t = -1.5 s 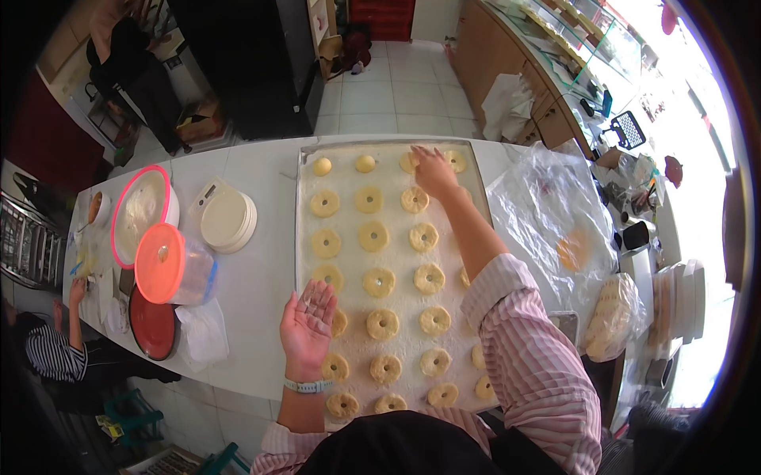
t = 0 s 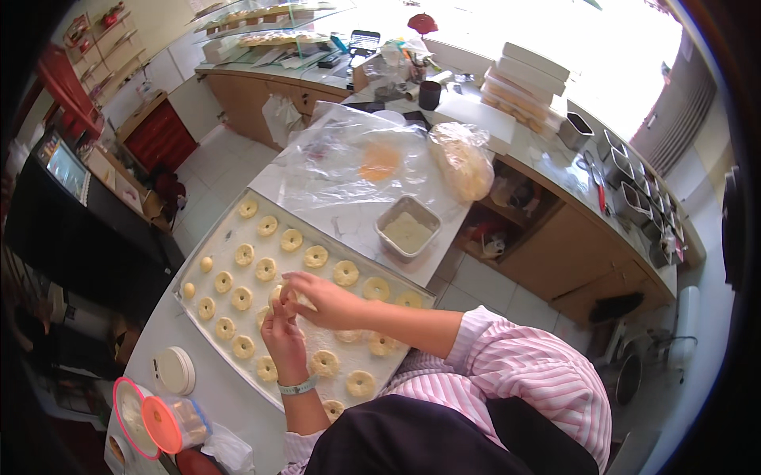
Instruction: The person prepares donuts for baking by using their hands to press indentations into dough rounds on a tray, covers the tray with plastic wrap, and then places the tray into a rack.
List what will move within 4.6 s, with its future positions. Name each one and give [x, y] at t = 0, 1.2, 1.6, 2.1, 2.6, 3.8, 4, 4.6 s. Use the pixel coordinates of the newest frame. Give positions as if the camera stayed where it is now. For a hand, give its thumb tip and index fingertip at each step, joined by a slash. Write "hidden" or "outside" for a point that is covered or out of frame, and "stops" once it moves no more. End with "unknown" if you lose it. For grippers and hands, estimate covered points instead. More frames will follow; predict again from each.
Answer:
donut dough round: [285, 299] [302, 320] [305, 324] [308, 325] [309, 327] [316, 322] [312, 316] [274, 283]
left hand: [277, 304]/[286, 298] [291, 314]/[296, 306] [289, 313]/[294, 306] [296, 313]/[302, 307] [301, 314]/[306, 307] [303, 305]/[311, 299] [289, 302]/[302, 295] [233, 348]/[243, 317]
right hand: [293, 305]/[289, 290] [308, 303]/[300, 296] [306, 308]/[298, 302] [307, 311]/[298, 307] [310, 314]/[298, 307] [313, 307]/[300, 294] [315, 309]/[305, 305] [276, 267]/[272, 273]

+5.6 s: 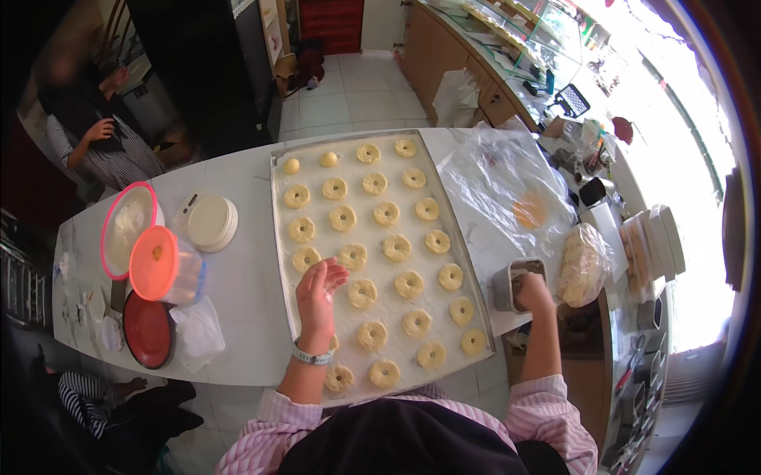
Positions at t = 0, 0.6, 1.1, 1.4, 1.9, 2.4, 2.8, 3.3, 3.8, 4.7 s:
donut dough round: [329, 158] [329, 158] [324, 162] [329, 161] [325, 164] [329, 276] [353, 294] [370, 303] [378, 307] [384, 300]
left hand: [322, 265]/[333, 261] [284, 234]/[335, 225] [237, 291]/[263, 275] [243, 288]/[262, 272] [248, 294]/[265, 279] [318, 279]/[329, 277] [344, 284]/[356, 285] [368, 295]/[369, 282] [373, 294]/[374, 286] [372, 284]/[377, 280]
right hand: [519, 288]/[517, 287] [336, 229]/[340, 204] [312, 176]/[319, 157] [337, 163]/[331, 153] [331, 171]/[327, 166] [331, 283]/[331, 268] [358, 305]/[356, 290] [379, 296]/[375, 281] [387, 299]/[381, 285] [400, 286]/[397, 274]

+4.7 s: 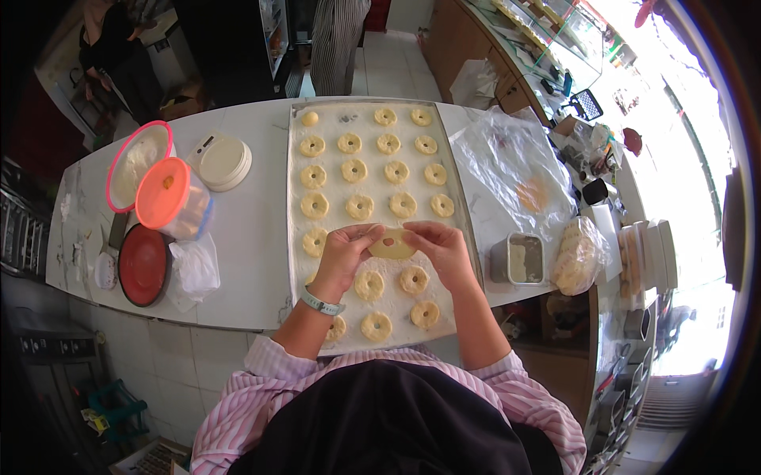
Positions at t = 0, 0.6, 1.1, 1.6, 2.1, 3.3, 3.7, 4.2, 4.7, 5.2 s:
donut dough round: [390, 245] [396, 248] [392, 246] [382, 223] [346, 121] stops
left hand: [381, 229]/[385, 228] [390, 234]/[395, 237] [385, 228]/[389, 234] [339, 210]/[341, 207] [268, 264]/[274, 263] [403, 279]/[403, 263] [265, 198]/[316, 190] [240, 247]/[266, 233] [241, 253]/[263, 241] [272, 245]/[288, 242]
right hand: [407, 235]/[405, 225] [404, 238]/[402, 225] [404, 238]/[403, 227] [390, 219]/[383, 218] [344, 121]/[345, 115] [515, 244]/[518, 239] [319, 177]/[327, 147] [298, 140]/[302, 120] [326, 119]/[317, 119] [318, 129]/[323, 121]

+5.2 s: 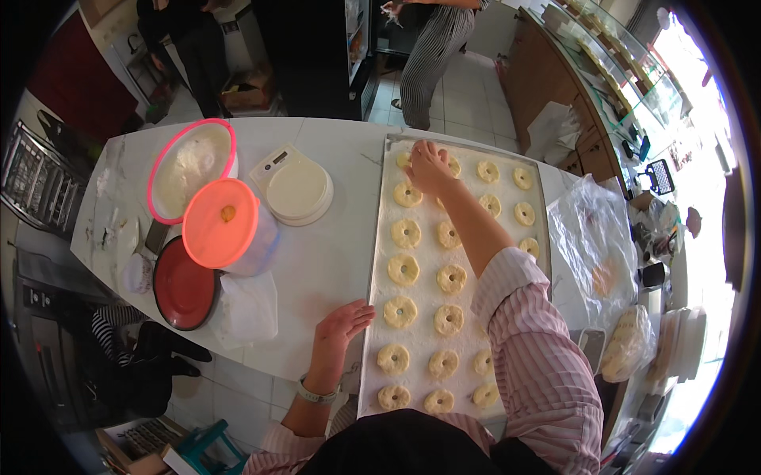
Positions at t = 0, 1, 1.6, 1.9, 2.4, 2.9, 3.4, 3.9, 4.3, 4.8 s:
donut dough round: [405, 159] [454, 357] [493, 393] [493, 394] [515, 392] [534, 390] [552, 387] [512, 362] [506, 363] [493, 366]
left hand: [348, 311]/[362, 304] [465, 368]/[459, 345] [465, 393]/[465, 389] [463, 391]/[464, 388] [467, 391]/[469, 385] [481, 387]/[481, 383] [532, 385]/[536, 378] [501, 352]/[501, 336] [495, 350]/[497, 337] [485, 348]/[487, 340]
right hand: [405, 168]/[411, 158] [460, 352]/[474, 323] [480, 368]/[493, 356] [479, 369]/[492, 355] [483, 367]/[496, 354] [494, 363]/[505, 351] [535, 364]/[544, 350] [512, 351]/[512, 334] [513, 355]/[510, 337] [507, 354]/[503, 340]

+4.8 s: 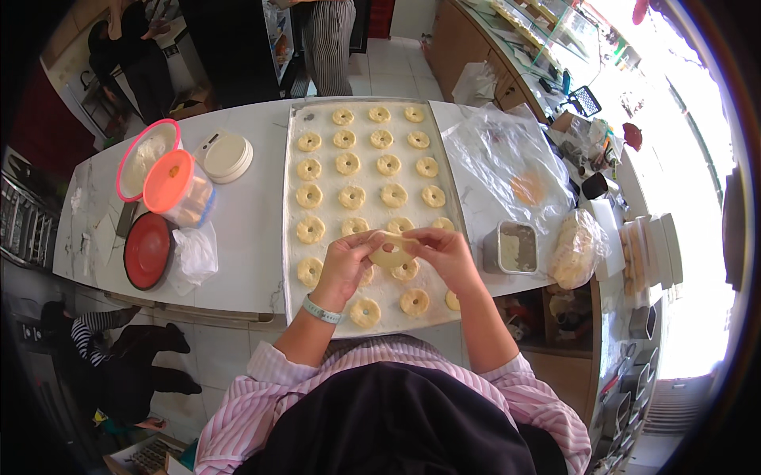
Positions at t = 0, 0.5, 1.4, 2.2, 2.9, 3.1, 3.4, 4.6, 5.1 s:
donut dough round: [390, 251] [392, 257] [393, 261] [352, 258] [323, 123] [311, 122] stops
clear plastic sheet: [505, 164] [505, 164] [505, 164] [505, 164] [505, 164] [505, 164] [505, 164] [496, 153] [514, 115]
left hand: [382, 238]/[388, 236] [384, 240]/[389, 239] [384, 242]/[389, 243] [350, 236]/[358, 239] [252, 251]/[260, 250] [242, 287]/[249, 286] [299, 354]/[300, 349] [376, 303]/[376, 301] [458, 134]/[454, 109]
right hand: [408, 244]/[404, 233] [403, 247]/[399, 238] [399, 247]/[392, 234] [360, 250]/[363, 228] [321, 123]/[322, 121] [312, 122]/[313, 115] [373, 130]/[373, 122] [532, 207]/[532, 206] [542, 96]/[541, 92]

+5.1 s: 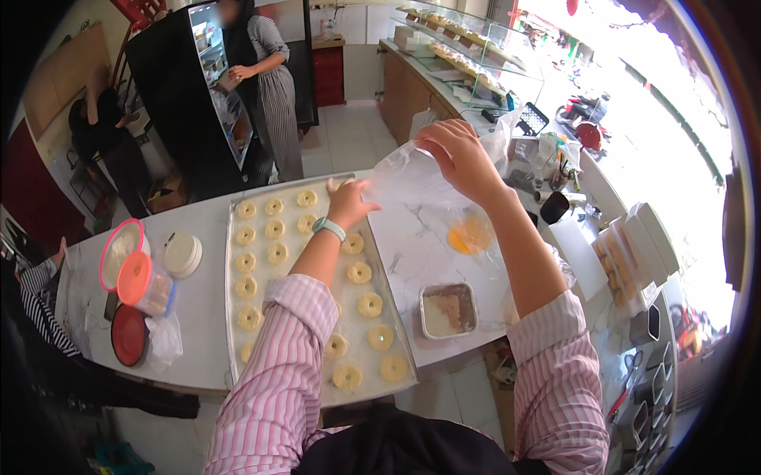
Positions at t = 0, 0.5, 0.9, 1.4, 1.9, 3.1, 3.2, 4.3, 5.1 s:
clear plastic sheet: [430, 169] [284, 185] [287, 222] stops
clear plastic sheet: [476, 214] [476, 214] [476, 214] [468, 206] [466, 211] [359, 336] [356, 334] [321, 343] [321, 352]
left hand: [375, 204]/[367, 180] [219, 220]/[223, 214] [236, 278]/[243, 265] [251, 310]/[240, 289] [350, 288]/[347, 269] [342, 401]/[314, 378] [325, 362]/[310, 345] [260, 398]/[258, 388] [227, 261]/[223, 266]
right hand: [426, 147]/[424, 142] [395, 222]/[393, 218] [385, 252]/[378, 247] [470, 257]/[473, 251] [472, 251]/[473, 250] [370, 400]/[357, 397] [372, 372]/[361, 366] [398, 384]/[393, 371] [374, 198]/[377, 200]

